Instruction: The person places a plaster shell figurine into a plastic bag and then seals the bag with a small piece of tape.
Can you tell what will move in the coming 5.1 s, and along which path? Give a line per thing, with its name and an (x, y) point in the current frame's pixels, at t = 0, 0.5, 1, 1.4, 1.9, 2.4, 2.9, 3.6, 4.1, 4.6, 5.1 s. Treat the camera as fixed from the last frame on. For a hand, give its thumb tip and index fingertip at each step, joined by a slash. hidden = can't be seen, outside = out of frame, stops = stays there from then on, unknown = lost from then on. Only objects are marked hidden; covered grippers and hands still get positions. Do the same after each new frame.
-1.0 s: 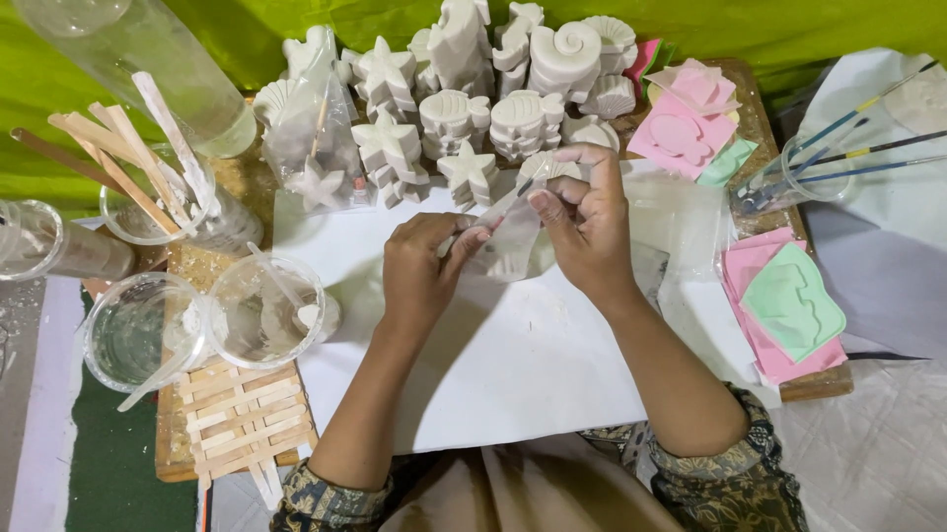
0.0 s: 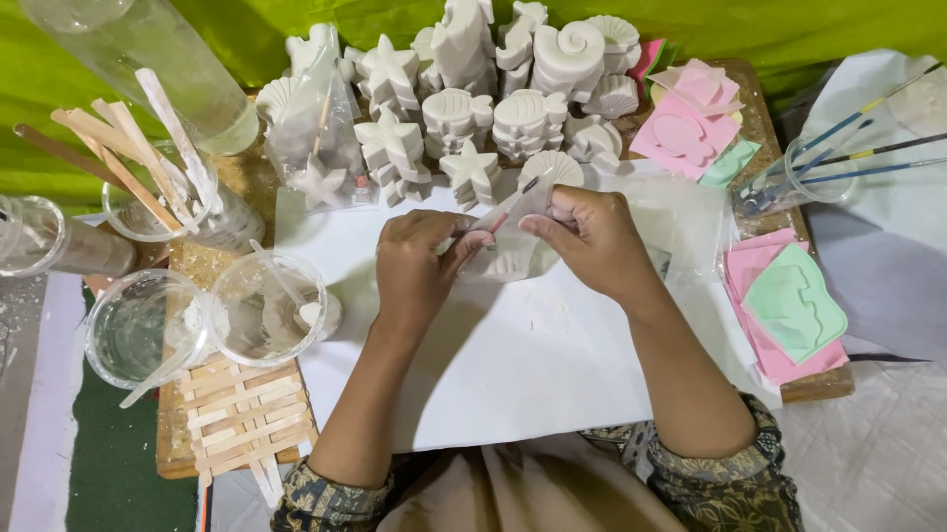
clear plastic bag with plaster shell and red paintbrush: (507, 236) (500, 242) (498, 246) (474, 253) (341, 200) (314, 194) (309, 195) (301, 196) (308, 185) (306, 178) (305, 175)
left hand: (486, 235)/(470, 229) (476, 240)/(460, 233) (471, 248)/(455, 243) (426, 281)/(387, 258) (437, 345)/(419, 344) (424, 351)/(406, 350) (429, 350)/(409, 345) (426, 354)/(411, 347) (436, 352)/(420, 349) stops
right hand: (531, 216)/(569, 242) (508, 235)/(561, 252) (493, 232)/(503, 240) (465, 235)/(502, 265) (325, 183)/(368, 201) (297, 172)/(330, 183) (291, 144)/(289, 91) (294, 146)/(294, 160) (342, 243)/(370, 210) (336, 228)/(354, 216) (332, 224)/(357, 210)

